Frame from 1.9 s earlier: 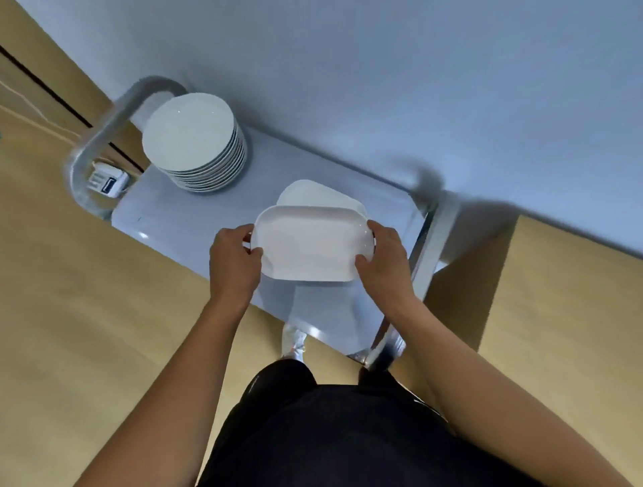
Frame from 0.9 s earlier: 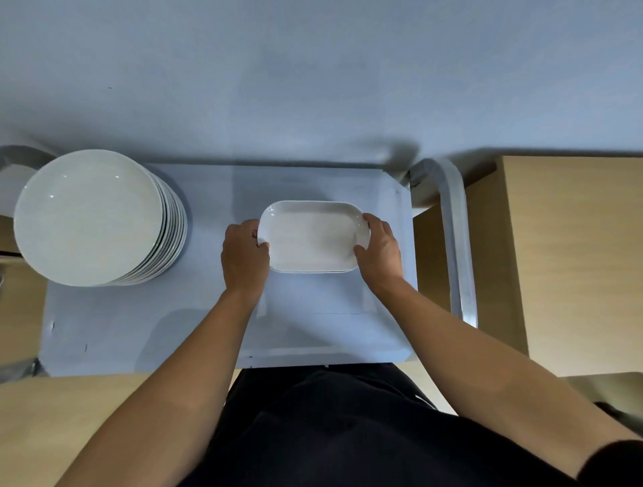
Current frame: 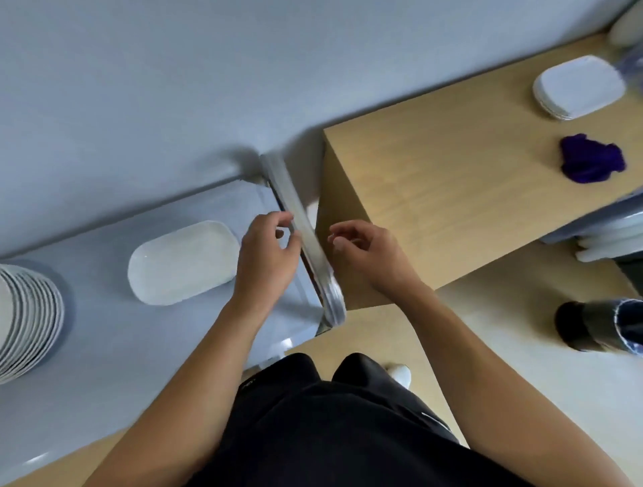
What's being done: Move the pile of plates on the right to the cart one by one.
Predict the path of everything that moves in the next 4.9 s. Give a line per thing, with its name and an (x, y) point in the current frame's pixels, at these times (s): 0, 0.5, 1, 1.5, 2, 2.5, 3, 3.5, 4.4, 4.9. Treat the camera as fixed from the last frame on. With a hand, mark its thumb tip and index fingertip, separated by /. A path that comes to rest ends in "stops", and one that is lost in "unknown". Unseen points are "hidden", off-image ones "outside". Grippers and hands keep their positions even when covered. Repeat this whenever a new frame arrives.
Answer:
white oblong plate: (581, 84) (581, 84) (581, 84) (581, 84) (575, 89) (579, 91) (539, 141) (473, 355) (213, 337) (199, 270)
left hand: (296, 228)/(292, 214) (586, 235)/(578, 216) (607, 140)/(599, 126) (584, 96)/(563, 86) (563, 100)/(545, 95) (574, 98)/(559, 89) (567, 168)/(547, 157) (546, 451)/(512, 453) (197, 423)/(160, 416) (138, 308)/(121, 292)
right hand: (337, 240)/(331, 231) (634, 256)/(629, 240) outside (635, 83)/(633, 67) (621, 78)/(613, 62) (632, 74)/(622, 58) (601, 110)/(586, 77) (544, 314)/(512, 290) (253, 308)/(225, 275) (225, 267)/(223, 234)

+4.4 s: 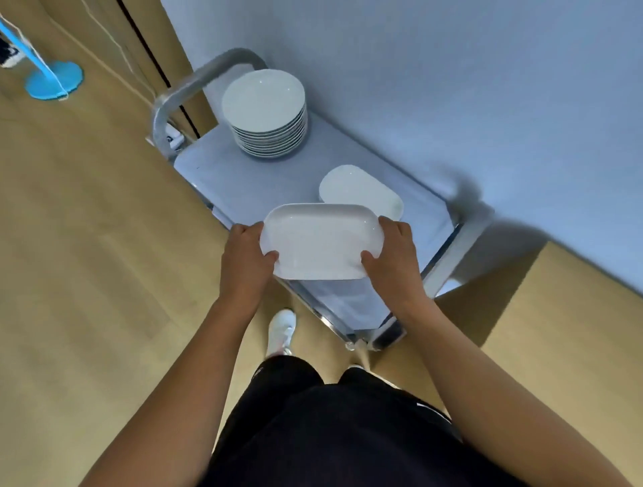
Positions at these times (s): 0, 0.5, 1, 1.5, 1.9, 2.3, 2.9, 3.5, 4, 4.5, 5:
white oblong plate: (321, 241) (354, 204) (361, 205) (360, 203) (359, 192) stops
white oblong plate: outside outside outside outside outside outside outside outside outside outside (550, 452)
left hand: (273, 252)/(269, 227) (318, 185)/(322, 170) (324, 181)/(331, 169) (329, 174)/(333, 164) (458, 242)/(468, 232) outside outside outside outside outside outside/(515, 479)
right hand: (365, 250)/(379, 218) (376, 223)/(400, 209) (381, 222)/(404, 210) (382, 215)/(409, 206) (484, 297)/(497, 294) outside outside outside outside outside outside

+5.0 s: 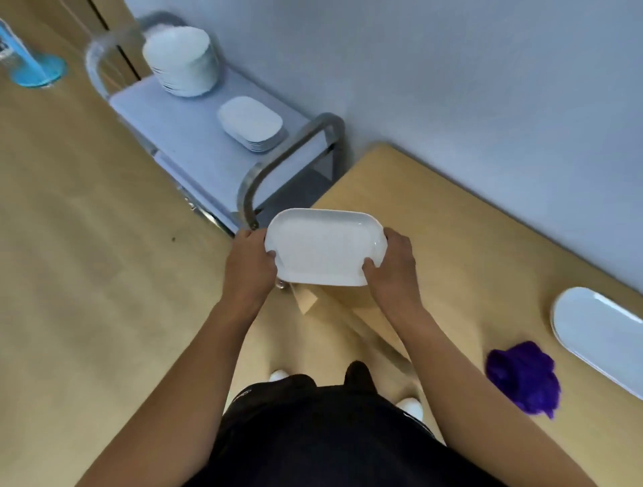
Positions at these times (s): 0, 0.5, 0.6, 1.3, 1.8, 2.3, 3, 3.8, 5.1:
white oblong plate: (325, 247) (172, 219) (167, 203) (236, 116) (248, 123) (253, 125) (257, 120) stops
white oblong plate: (605, 337) (605, 337) (605, 337) (605, 337) (605, 337) (605, 337) (605, 337) (605, 337) (555, 330)
left hand: (267, 247)/(270, 234) (107, 239)/(111, 231) (105, 220)/(109, 214) (194, 104)/(199, 101) (213, 102)/(218, 104) (222, 103)/(228, 102) (239, 96)/(248, 90) (351, 332)/(372, 327) (573, 314)/(570, 297)
right hand: (369, 257)/(381, 228) (210, 213)/(211, 182) (203, 195)/(204, 166) (265, 122)/(271, 107) (265, 131)/(277, 119) (265, 132)/(279, 124) (255, 109)/(268, 108) (371, 394)/(397, 398) outside

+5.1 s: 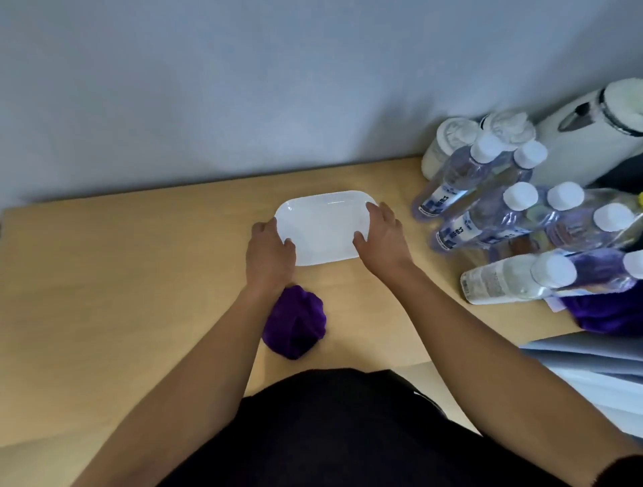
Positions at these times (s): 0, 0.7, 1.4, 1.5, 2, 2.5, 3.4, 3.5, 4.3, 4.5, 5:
white oblong plate: (325, 228) (326, 239) (114, 325) (17, 374) outside outside outside outside outside outside outside
left hand: (284, 239)/(278, 223) (277, 248)/(268, 235) (64, 358)/(74, 352) outside outside outside outside outside outside outside outside
right hand: (359, 234)/(371, 206) (365, 232)/(373, 220) (168, 306)/(174, 268) (79, 345)/(73, 301) outside outside outside outside outside outside outside

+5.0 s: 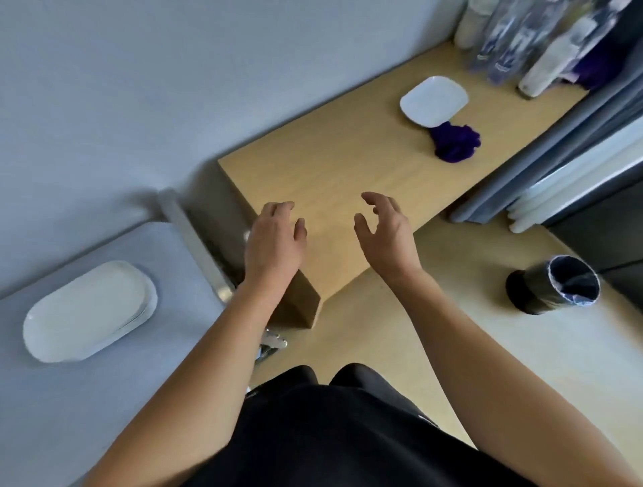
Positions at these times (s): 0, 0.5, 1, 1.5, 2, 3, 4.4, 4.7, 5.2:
white oblong plate: (434, 101) (434, 101) (434, 101) (431, 102) (432, 104) (354, 346) (83, 315) (84, 310) (85, 308)
left hand: (300, 215)/(290, 198) (463, 160)/(452, 146) (444, 104)/(434, 96) (426, 104)/(410, 102) (426, 114)/(420, 112) (381, 432)/(344, 431) (21, 368)/(28, 358) (24, 359)/(24, 341) (28, 327)/(0, 318)
right hand: (360, 215)/(365, 194) (514, 170)/(520, 151) (491, 100)/(491, 87) (461, 82)/(454, 71) (460, 86)/(449, 73) (366, 291)/(334, 282) (133, 292)/(122, 266) (133, 290)/(125, 264) (130, 276)/(136, 250)

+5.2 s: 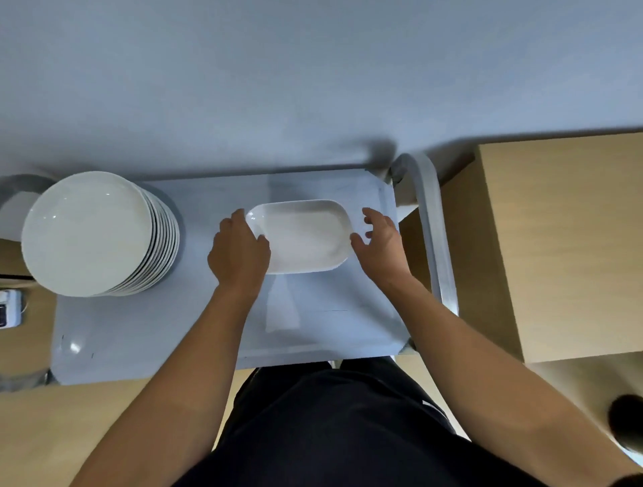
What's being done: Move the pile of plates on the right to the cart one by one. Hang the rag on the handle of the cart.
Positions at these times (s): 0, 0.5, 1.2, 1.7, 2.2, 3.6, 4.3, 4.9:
left hand: (259, 234)/(240, 211) (554, 250)/(551, 220) outside outside outside outside outside outside
right hand: (353, 232)/(366, 206) (608, 274)/(611, 254) outside outside outside outside outside outside

